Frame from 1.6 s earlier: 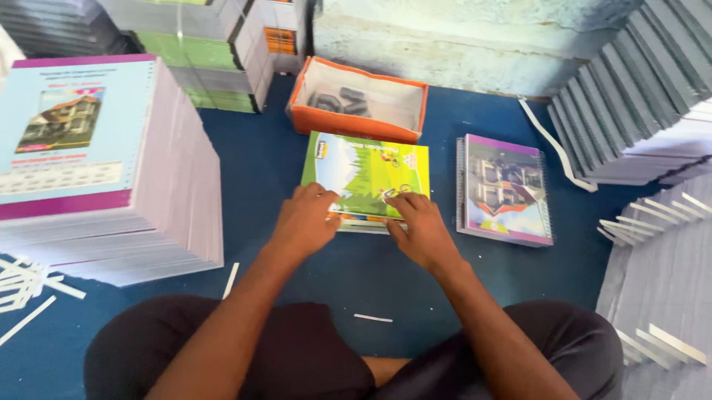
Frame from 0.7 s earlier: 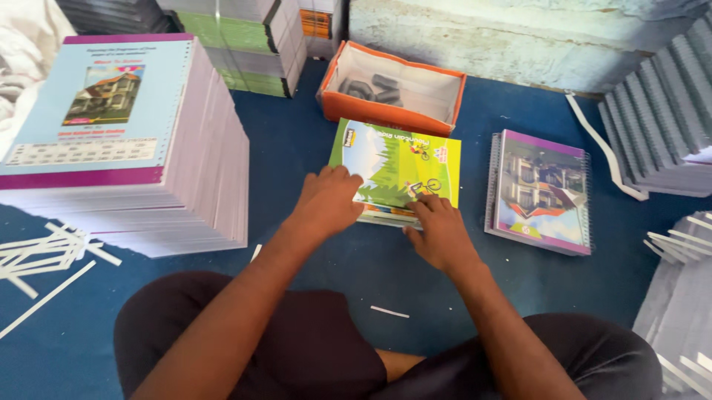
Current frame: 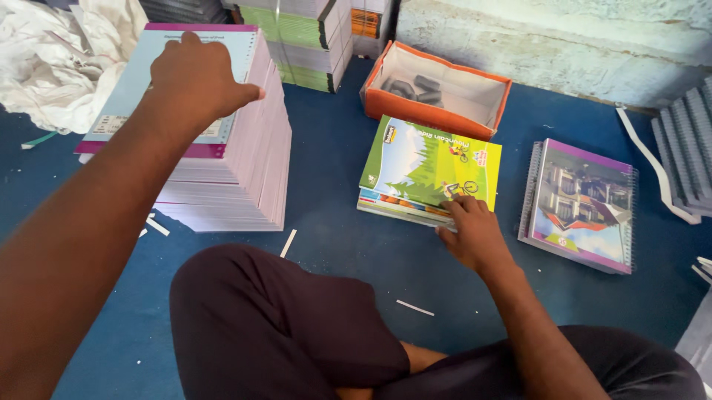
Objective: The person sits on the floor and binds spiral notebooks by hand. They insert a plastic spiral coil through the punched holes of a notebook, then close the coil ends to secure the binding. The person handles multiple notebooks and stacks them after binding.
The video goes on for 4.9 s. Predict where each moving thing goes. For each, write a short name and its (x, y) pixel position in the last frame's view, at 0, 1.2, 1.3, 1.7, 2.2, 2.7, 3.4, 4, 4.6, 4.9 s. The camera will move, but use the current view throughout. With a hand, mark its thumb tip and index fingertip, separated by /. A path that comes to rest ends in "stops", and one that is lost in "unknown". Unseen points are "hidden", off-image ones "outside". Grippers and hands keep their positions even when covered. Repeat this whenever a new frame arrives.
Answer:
unbound punched notebook with house cover: (172, 89) (172, 89) (172, 89) (172, 89) (172, 89) (176, 77) (165, 79) (164, 76) stops
left hand: (261, 95)/(215, 66) (240, 121)/(212, 94) (240, 120)/(212, 94) (247, 121)/(209, 97) (223, 182)/(238, 114) (220, 158)/(230, 108) (215, 156)/(223, 113) (208, 146)/(219, 108) (212, 159)/(218, 111) (212, 159)/(217, 107)
right hand: (440, 230)/(444, 202) (441, 228)/(446, 199) (441, 227)/(446, 198) (443, 227)/(446, 199) (443, 228)/(446, 199) (442, 220)/(443, 192) (266, 205)/(257, 162) (241, 210)/(234, 150) (237, 191)/(220, 130) (245, 199)/(246, 142)

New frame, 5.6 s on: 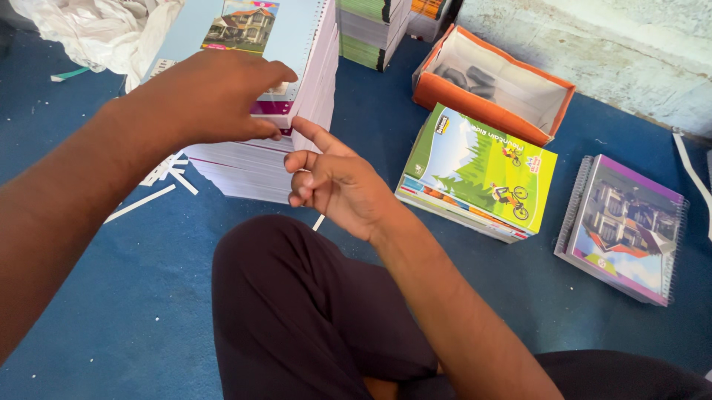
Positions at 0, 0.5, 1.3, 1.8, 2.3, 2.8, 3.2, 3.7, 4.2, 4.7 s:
unbound punched notebook with house cover: (236, 39) (242, 37) (317, 78) (491, 115) (496, 175) (499, 186) (480, 206) (478, 206) (490, 202) (518, 155)
left hand: (276, 132)/(288, 78) (271, 119)/(278, 83) (408, 150)/(377, 135) (439, 93)/(429, 122) (413, 99)/(470, 154) (445, 163)/(449, 159) (427, 189)/(427, 182) (428, 187)/(425, 179) (432, 183)/(428, 173) (452, 151)/(452, 129)
right hand: (312, 178)/(289, 122) (332, 108)/(305, 114) (375, 104)/(360, 105) (547, 126)/(530, 97) (606, 230)/(569, 179) (570, 223)/(538, 194) (521, 252)/(504, 220) (532, 214)/(547, 213) (544, 211)/(553, 213) (570, 190)/(568, 180)

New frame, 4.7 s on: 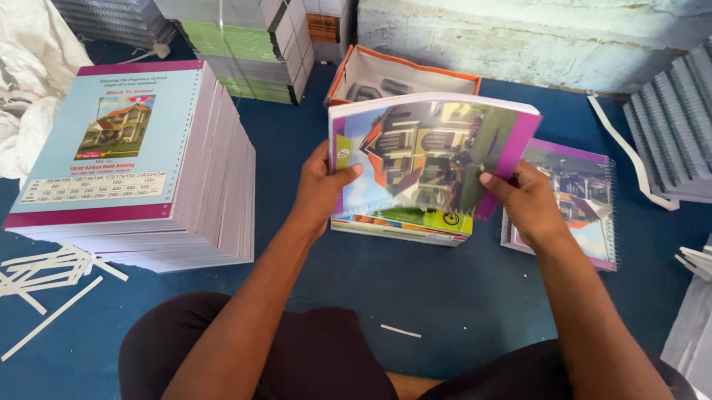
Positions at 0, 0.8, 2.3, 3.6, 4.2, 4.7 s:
unbound punched notebook with house cover: (425, 159) (426, 165) (426, 163) (426, 175) (422, 184) (420, 190)
left hand: (360, 171)/(357, 148) (359, 164)/(352, 145) (361, 170)/(348, 154) (366, 173)/(363, 166) (364, 181)/(363, 177) (367, 186)/(363, 184)
right hand: (485, 179)/(483, 169) (493, 178)/(491, 162) (474, 185)/(479, 170) (479, 184)/(477, 175) (473, 190)/(473, 185) (472, 195)/(469, 186)

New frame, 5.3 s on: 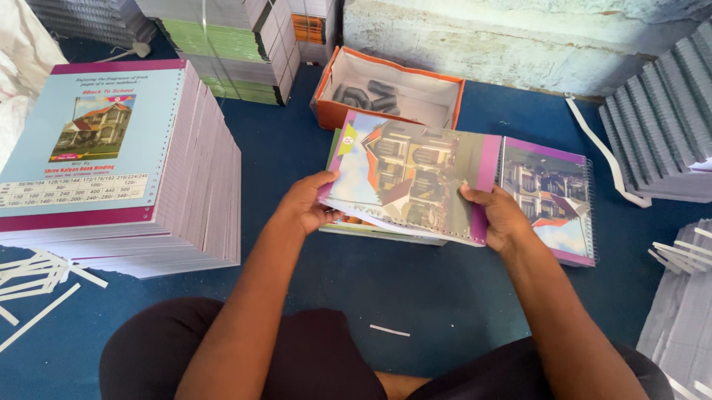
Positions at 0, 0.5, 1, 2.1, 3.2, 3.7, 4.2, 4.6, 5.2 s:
unbound punched notebook with house cover: (412, 179) (407, 178) (397, 183) (421, 133) (432, 142) stops
left hand: (336, 171)/(341, 176) (332, 164)/(347, 166) (363, 195)/(343, 178) (373, 154)/(366, 112) (380, 146)/(364, 118) (380, 146)/(368, 123) (377, 149)/(370, 133) (381, 151)/(362, 125) (384, 152)/(368, 130)
right hand: (464, 188)/(459, 181) (457, 194)/(451, 190) (443, 198)/(438, 196) (456, 175)/(462, 147) (456, 161)/(467, 132) (471, 153)/(465, 141) (462, 156)/(468, 133) (457, 159)/(466, 135) (456, 157)/(464, 135)

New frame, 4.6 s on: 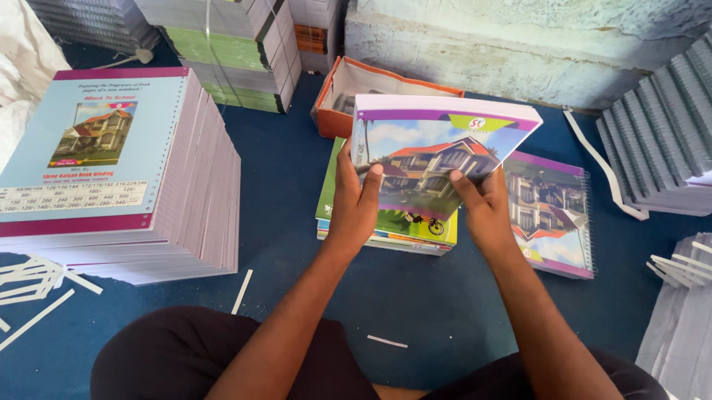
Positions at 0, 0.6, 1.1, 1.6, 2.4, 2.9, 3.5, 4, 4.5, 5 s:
unbound punched notebook with house cover: (434, 159) (435, 157) (434, 155) (434, 155) (428, 171) (410, 168) (389, 153) (424, 157) (420, 186) (423, 174)
left hand: (379, 165)/(361, 138) (382, 165)/(367, 143) (381, 165)/(365, 136) (380, 165)/(366, 146) (384, 176)/(378, 161) (365, 173)/(359, 164) (351, 172)/(341, 164) (264, 152)/(350, 142) (355, 176)/(358, 165) (355, 177)/(354, 156)
right hand: (455, 174)/(463, 150) (453, 172)/(461, 150) (452, 171)/(459, 150) (452, 170)/(464, 147) (461, 173)/(465, 159) (491, 166)/(470, 175) (432, 193)/(437, 171) (487, 187)/(480, 161) (480, 202)/(476, 178) (471, 200)/(470, 179)

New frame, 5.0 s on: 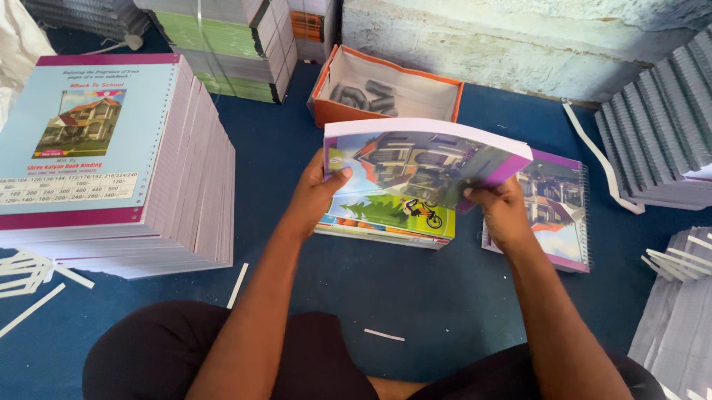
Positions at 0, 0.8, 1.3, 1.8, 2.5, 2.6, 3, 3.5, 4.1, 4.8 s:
unbound punched notebook with house cover: (421, 167) (416, 167) (403, 184) (405, 186) (406, 187) (405, 187) (402, 187) (400, 187) (395, 185) (395, 185)
left hand: (351, 171)/(350, 149) (352, 169)/(351, 162) (350, 178)/(349, 173) (353, 178)/(342, 174) (354, 182)/(338, 177) (353, 184)/(336, 180) (352, 183)/(335, 182) (346, 175)/(327, 180) (363, 165)/(356, 149) (360, 160)/(356, 139)
right hand: (469, 193)/(468, 173) (467, 182)/(467, 167) (452, 187)/(453, 181) (451, 190)/(452, 182) (451, 190)/(455, 183) (450, 190)/(455, 183) (450, 190)/(454, 186) (453, 185)/(454, 191) (470, 143)/(471, 136) (385, 107)/(392, 110)

